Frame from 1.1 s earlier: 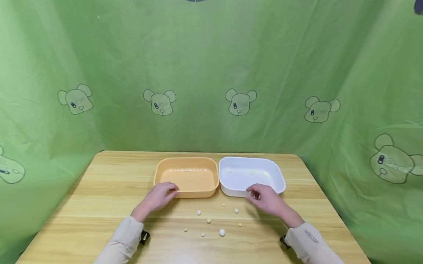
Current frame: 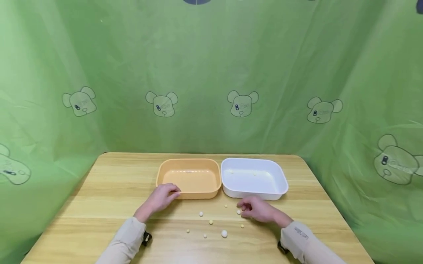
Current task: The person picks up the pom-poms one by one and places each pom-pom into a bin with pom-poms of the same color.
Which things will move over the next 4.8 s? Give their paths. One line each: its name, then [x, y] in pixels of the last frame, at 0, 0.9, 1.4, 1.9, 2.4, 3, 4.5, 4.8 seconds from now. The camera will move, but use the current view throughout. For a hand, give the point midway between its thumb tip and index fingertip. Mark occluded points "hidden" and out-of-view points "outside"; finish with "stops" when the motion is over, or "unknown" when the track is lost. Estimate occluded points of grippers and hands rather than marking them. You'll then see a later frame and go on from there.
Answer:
medium white pom-pom: [239, 212] [239, 212] [241, 209] [235, 203] [225, 191] [215, 183] [209, 176] [209, 174]
right hand: [249, 209] [249, 212] [249, 209] [244, 203] [235, 191] [225, 184] [220, 176] [219, 174]

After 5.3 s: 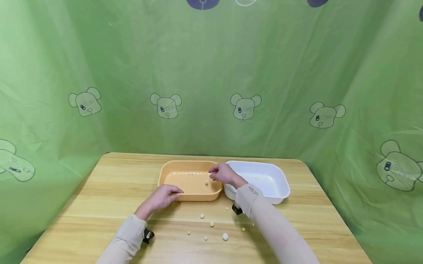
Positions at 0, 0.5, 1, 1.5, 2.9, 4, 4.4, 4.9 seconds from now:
large white pom-pom: [225, 237] [225, 237] [225, 237] [225, 237] [225, 237] [226, 237] [226, 232] [227, 220]
right hand: [220, 174] [221, 174] [225, 179] [230, 193] [236, 234] [236, 236] [235, 232] [236, 221]

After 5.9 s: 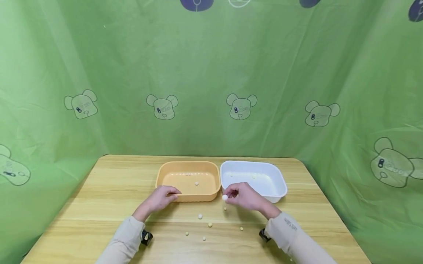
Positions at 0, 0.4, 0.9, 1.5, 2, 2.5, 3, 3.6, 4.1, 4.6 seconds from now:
large white pom-pom: [225, 197] [221, 189] [216, 180] [214, 174] [213, 172] [212, 171] [205, 189] stops
right hand: [234, 198] [230, 189] [225, 180] [223, 174] [222, 172] [221, 171] [223, 170] [225, 177] [220, 191] [217, 204]

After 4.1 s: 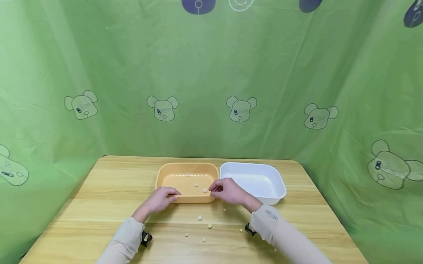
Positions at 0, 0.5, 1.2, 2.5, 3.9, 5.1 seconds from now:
medium white pom-pom: [200, 218] [200, 218] [200, 218] [200, 218] [202, 214] [205, 197]
right hand: [220, 192] [217, 206] [212, 213] [210, 218] [212, 214] [214, 198]

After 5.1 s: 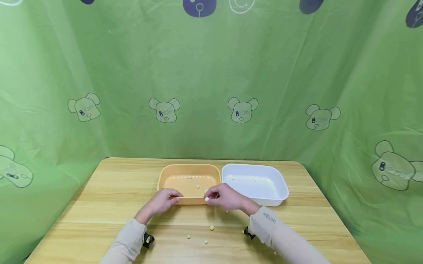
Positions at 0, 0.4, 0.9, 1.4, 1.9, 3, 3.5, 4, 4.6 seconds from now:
medium white pom-pom: [207, 199] [208, 193] [209, 187] [210, 185] [211, 182] [211, 178] [210, 176] [210, 174] hidden
right hand: [216, 200] [217, 192] [219, 187] [219, 185] [220, 182] [220, 178] [219, 177] [219, 175] [221, 174]

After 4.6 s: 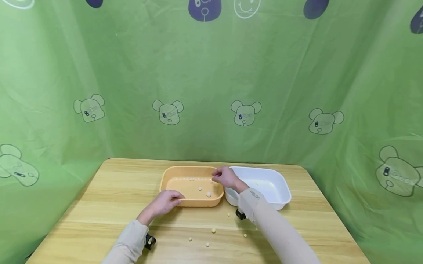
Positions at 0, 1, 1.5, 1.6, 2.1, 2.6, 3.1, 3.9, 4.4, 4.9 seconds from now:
right hand: [223, 176] [227, 195] [226, 215] [225, 219] [221, 235] [219, 242] [219, 245] [218, 246] [218, 247] [221, 242]

